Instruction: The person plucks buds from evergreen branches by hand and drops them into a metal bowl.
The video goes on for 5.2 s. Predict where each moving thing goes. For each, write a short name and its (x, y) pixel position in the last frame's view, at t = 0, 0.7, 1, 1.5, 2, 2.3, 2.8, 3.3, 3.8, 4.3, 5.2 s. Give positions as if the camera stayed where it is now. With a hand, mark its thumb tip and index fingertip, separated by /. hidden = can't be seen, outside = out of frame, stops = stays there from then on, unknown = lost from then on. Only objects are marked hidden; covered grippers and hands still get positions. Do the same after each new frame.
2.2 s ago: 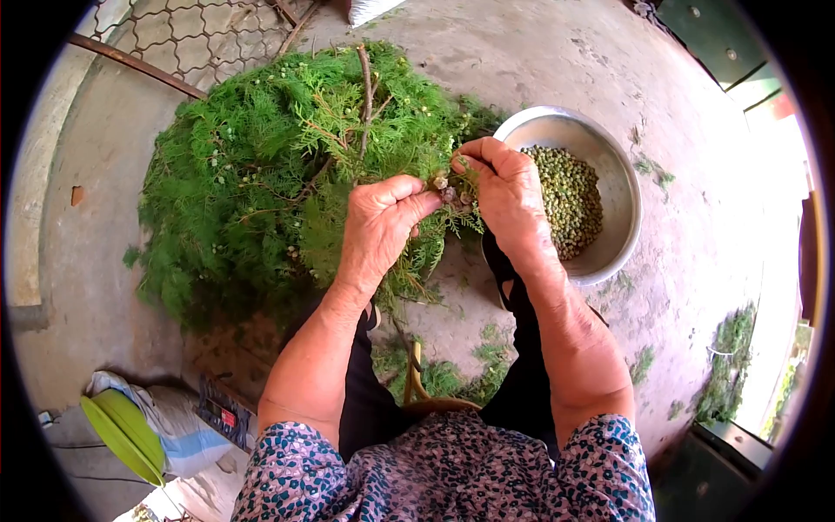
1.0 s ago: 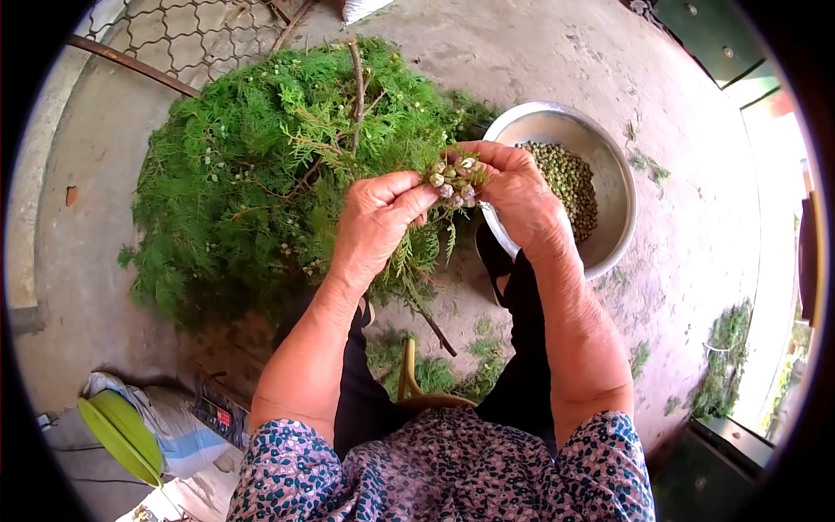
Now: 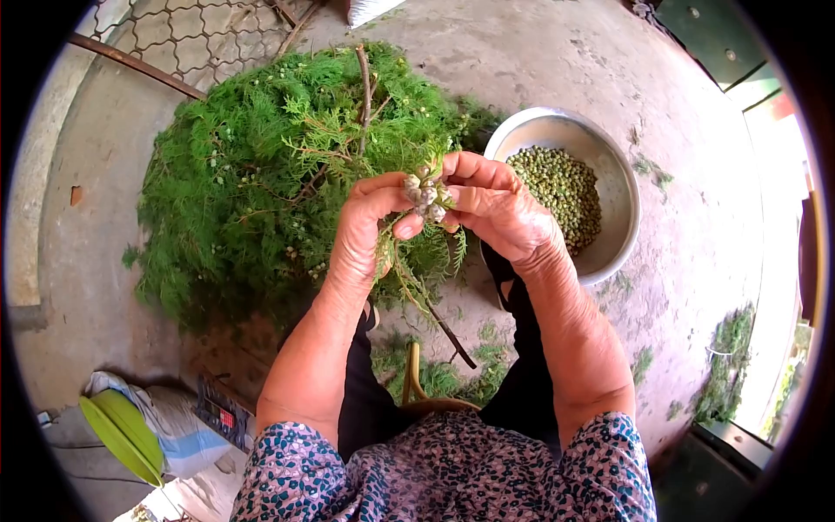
left hand: (406, 190)/(427, 190) (406, 190)/(428, 196) (415, 198)/(433, 206) (409, 195)/(422, 196) (419, 187)/(413, 205) (425, 196)/(420, 206) (422, 182)/(409, 208) (423, 180)/(417, 198) (422, 178)/(420, 192) (426, 181)/(425, 198) (426, 186)/(433, 185)
right hand: (448, 181)/(432, 177) (447, 187)/(437, 175) (442, 190)/(423, 170) (449, 168)/(439, 172) (445, 177)/(447, 162) (428, 183)/(433, 174) (487, 138)/(476, 150) (443, 169)/(445, 170) (481, 144)/(467, 154) (430, 187)/(440, 167) (450, 162)/(441, 173)

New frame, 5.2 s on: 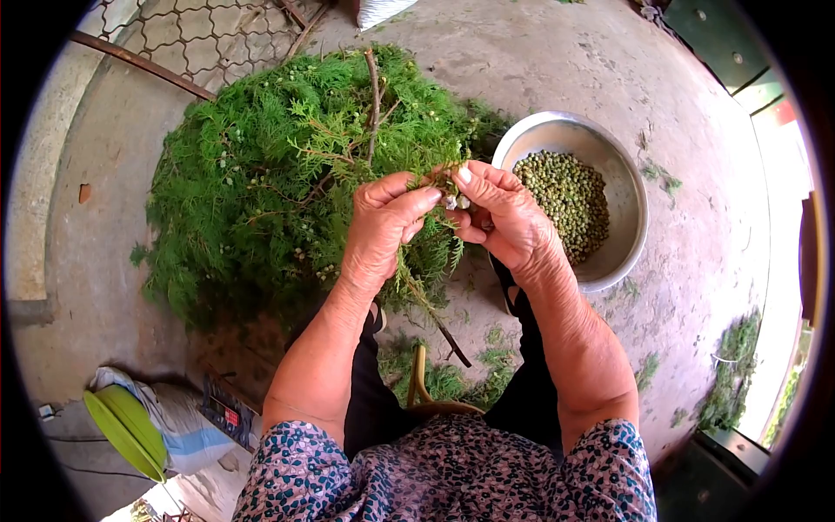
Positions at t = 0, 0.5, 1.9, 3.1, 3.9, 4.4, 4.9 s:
thin evergreen sprig with buds: (415, 253) (419, 253) (410, 250) (371, 235) (395, 309) (540, 377) (655, 398)
evergreen branch with thick brown stem: (372, 137) (372, 137) (372, 137) (372, 137) (388, 262) (371, 275) (497, 286)
left hand: (434, 192)/(441, 191) (435, 186)/(438, 184) (411, 178)/(417, 181) (284, 146)/(316, 130) (379, 342)/(369, 301) (385, 359)/(399, 337) (526, 390)/(503, 333)
right hand: (458, 168)/(449, 179) (471, 165)/(460, 168) (603, 162)/(593, 166) (462, 293)/(469, 289) (435, 386)/(425, 391) (516, 460)/(480, 449) (597, 467)/(567, 457)

